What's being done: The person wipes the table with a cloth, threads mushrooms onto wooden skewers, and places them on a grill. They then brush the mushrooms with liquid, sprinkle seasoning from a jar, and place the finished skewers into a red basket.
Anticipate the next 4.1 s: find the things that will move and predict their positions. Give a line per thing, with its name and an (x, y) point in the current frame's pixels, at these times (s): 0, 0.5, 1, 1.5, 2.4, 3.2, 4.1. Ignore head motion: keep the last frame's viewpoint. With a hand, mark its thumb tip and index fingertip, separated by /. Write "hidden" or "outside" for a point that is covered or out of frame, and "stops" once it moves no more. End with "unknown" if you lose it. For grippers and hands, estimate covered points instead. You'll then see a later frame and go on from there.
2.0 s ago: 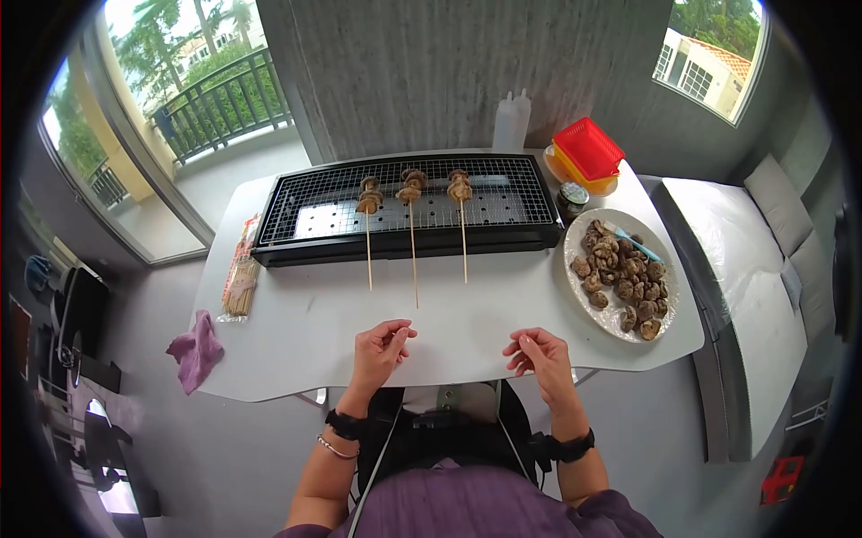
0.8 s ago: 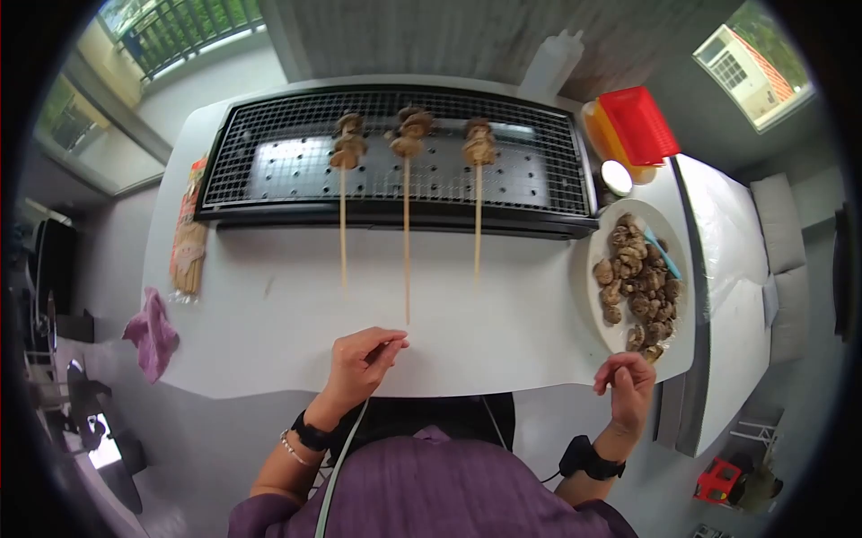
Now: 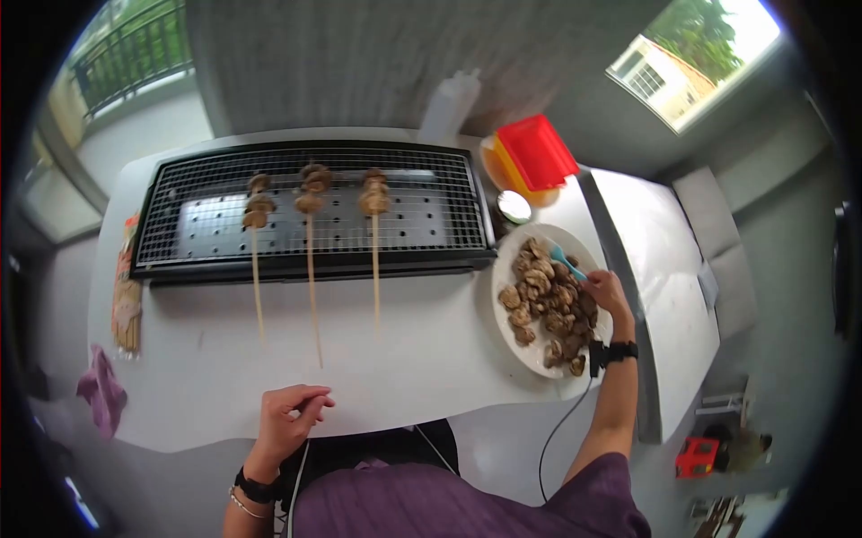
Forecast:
mushroom skewer: (374, 204) (374, 204) (373, 200) (385, 212) (383, 214) (379, 219) (393, 215)
light blue basting brush: (571, 266) (615, 219) (425, 142) (399, 161) (415, 138) (402, 161) (427, 147)
left hand: (320, 397)/(327, 391) (365, 365)/(355, 317) (371, 309)/(391, 309) (393, 321)/(405, 321) (402, 326)/(410, 328) (406, 333)/(403, 341) (399, 340)/(398, 337)
right hand: (582, 283)/(587, 279) (655, 217)/(648, 214) (470, 109)/(463, 112) (412, 117)/(412, 121) (433, 105)/(432, 109) (417, 117)/(417, 121) (442, 112)/(441, 115)

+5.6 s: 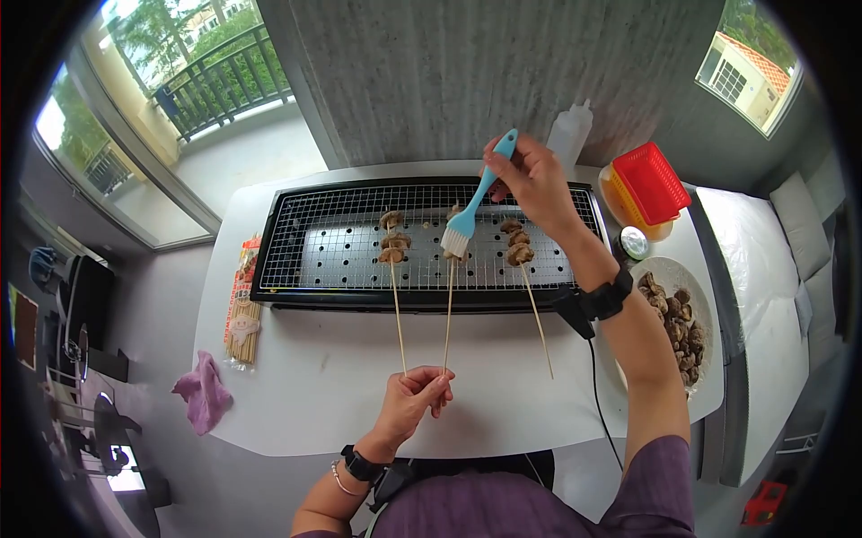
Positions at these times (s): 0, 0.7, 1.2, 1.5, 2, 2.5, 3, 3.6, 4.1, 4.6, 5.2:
mushroom skewer: (392, 254) (392, 254) (392, 254) (392, 254) (392, 254) (392, 254) (386, 265) (380, 267) (379, 263) (380, 267) (375, 269)
mushroom skewer: (453, 256) (457, 259) (459, 260) (458, 257) (435, 253) (419, 257) stops
light blue basting brush: (480, 195) (486, 190) (478, 188) (488, 182) (480, 189) (480, 173) (398, 216) (411, 184) (399, 205) (398, 217) (388, 225)
left hand: (444, 377)/(453, 377) (449, 379)/(453, 383) (450, 381)/(450, 384) (450, 379)/(447, 383) (441, 371)/(437, 378) (428, 383)/(434, 367) (378, 345)/(395, 341) (371, 351)/(386, 350) (375, 351)/(385, 347) stops
right hand: (496, 151)/(492, 152) (489, 161)/(488, 165) (490, 149)/(489, 149) (492, 152)/(490, 153) (498, 146)/(494, 148) (493, 140)/(492, 138) (409, 175)/(409, 176) (425, 152)/(424, 154) (405, 183)/(404, 180) (414, 176)/(413, 177) (394, 187)/(394, 185)

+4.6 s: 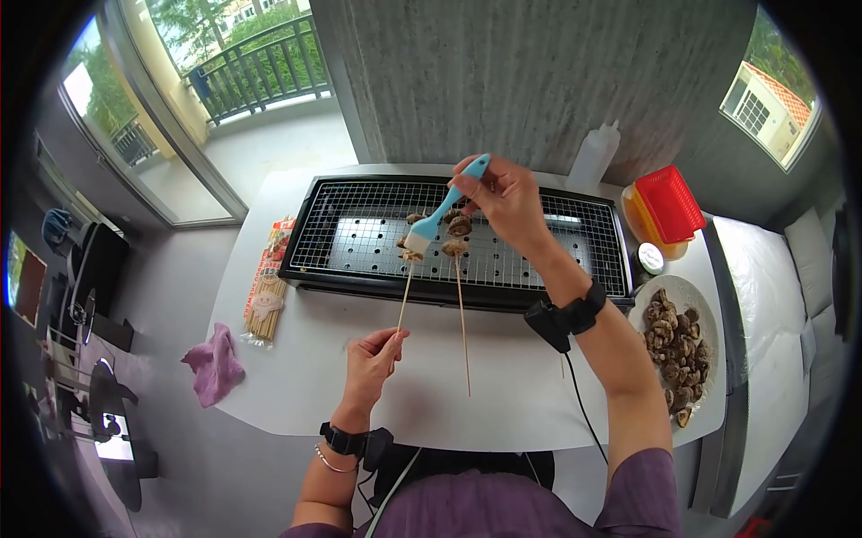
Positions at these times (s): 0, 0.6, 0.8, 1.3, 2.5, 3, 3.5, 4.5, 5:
mushroom skewer: (412, 257) (407, 259) (408, 255) (407, 254) (398, 251) (399, 248) (404, 249) (393, 246) (394, 241)
light blue basting brush: (444, 206) (434, 212) (446, 183) (432, 201) (449, 174) (429, 195) (431, 189) (449, 170) (451, 183)
left hand: (400, 334)/(408, 333) (399, 332)/(405, 331) (394, 330)/(403, 331) (391, 326)/(399, 331) (380, 324)/(390, 330) (385, 321)/(386, 323) (387, 327)/(387, 327) (379, 320)/(383, 322) (369, 314)/(381, 316)
right hand: (463, 170)/(461, 171) (444, 178)/(443, 177) (457, 157)/(456, 158) (443, 166)/(443, 170) (459, 155)/(459, 152) (443, 169)/(440, 165) (438, 164)/(440, 160) (456, 155)/(456, 150) (452, 171)/(454, 167)

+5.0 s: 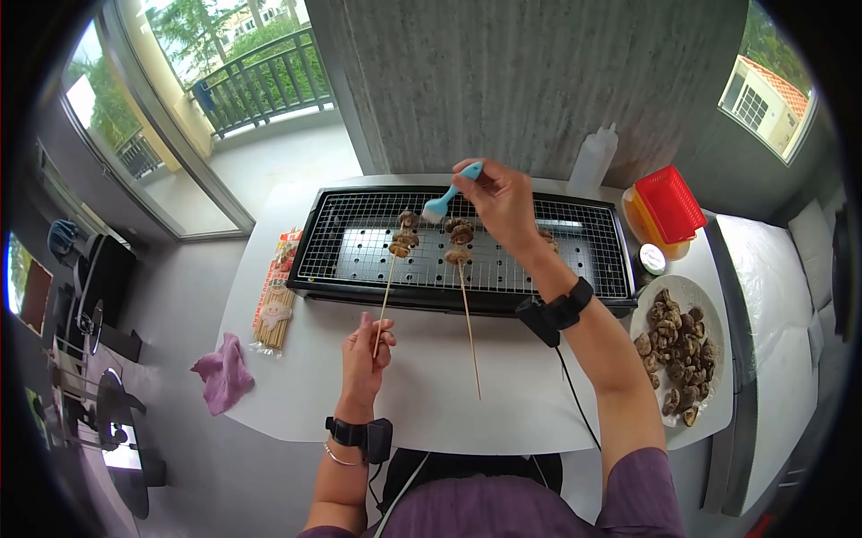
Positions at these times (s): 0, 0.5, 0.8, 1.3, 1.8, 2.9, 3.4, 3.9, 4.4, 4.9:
mushroom skewer: (550, 246) (550, 246) (550, 246) (550, 246) (550, 246) (550, 246) (525, 263) (518, 261) (530, 260) (532, 262)
light blue basting brush: (451, 192) (495, 190) (498, 199) (511, 185) (494, 213) (595, 191) (554, 210) (553, 193) (559, 196) (554, 206)
left hand: (376, 321)/(388, 324) (468, 342)/(482, 339) (457, 341)/(468, 342) (451, 343)/(462, 345) (460, 345)/(464, 346) (571, 345)/(577, 341) (522, 341)/(532, 347) (518, 340)/(529, 343) (522, 339)/(528, 343) (527, 340)/(532, 340)
right hand: (452, 181)/(454, 177) (510, 167)/(512, 164) (512, 174)/(512, 174) (529, 161)/(529, 157) (507, 186)/(505, 182) (635, 175)/(630, 169) (572, 183)/(568, 180) (580, 168)/(576, 165) (582, 169)/(580, 168) (581, 178)/(577, 175)

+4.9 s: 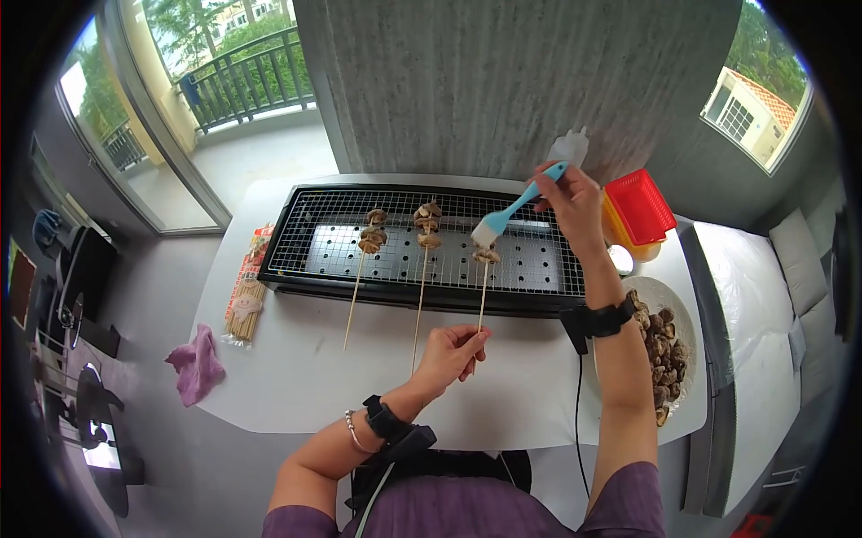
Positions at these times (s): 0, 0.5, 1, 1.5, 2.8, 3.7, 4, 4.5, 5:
mushroom skewer: (486, 256) (487, 255) (489, 251) (493, 252) (509, 246) (504, 243) (502, 245) stops
light blue basting brush: (517, 204) (528, 192) (529, 205) (542, 186) (611, 340) (616, 347) stops
left hand: (486, 335)/(492, 335) (485, 334)/(489, 333) (484, 327)/(492, 335) (491, 326)/(496, 331) (503, 346)/(502, 324) (496, 335)/(501, 329) (502, 338)/(507, 343) (504, 341)/(510, 337) (498, 341)/(503, 328)
right hand: (540, 176)/(537, 173) (540, 171)/(540, 169) (553, 176)/(552, 173) (555, 171)/(556, 168) (609, 371)/(603, 361) (610, 279)/(623, 250) (611, 278)/(625, 251) (610, 278)/(625, 251) (580, 182)/(598, 170)

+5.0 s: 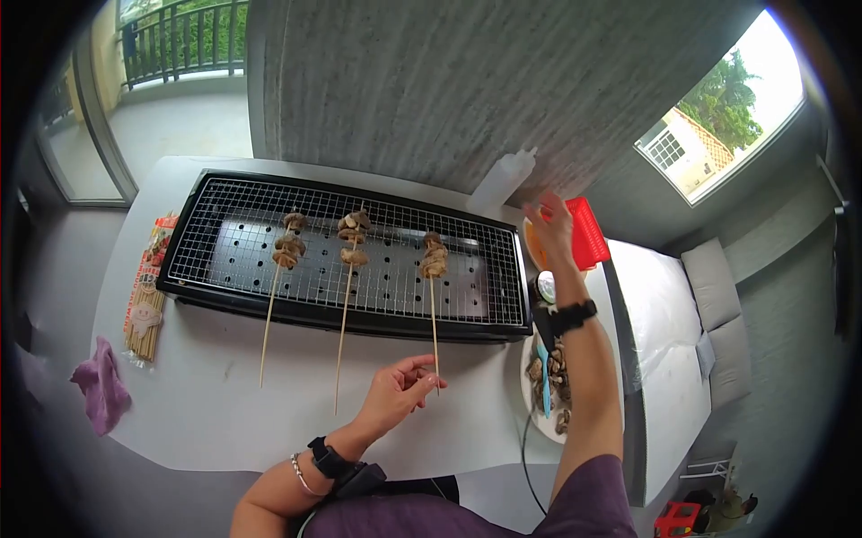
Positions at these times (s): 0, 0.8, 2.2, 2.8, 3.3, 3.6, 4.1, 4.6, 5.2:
translucent squeeze bottle: (498, 183) (499, 208) (424, 201) (415, 181) (395, 177) (314, 193) (309, 180) (343, 177) (502, 162)
left hand: (433, 376)/(436, 359) (427, 372)/(435, 362) (419, 366)/(434, 366) (418, 368)/(433, 387) (295, 367)/(297, 363) (256, 342)/(252, 327) (268, 348)/(268, 335) stops
right hand: (525, 206)/(544, 194) (505, 219)/(491, 186) (431, 212)/(391, 203) (416, 190)/(381, 184) (403, 185)/(365, 168) (320, 208)/(289, 203) (318, 187)/(288, 187) (352, 188)/(318, 178) (484, 156)/(518, 145)

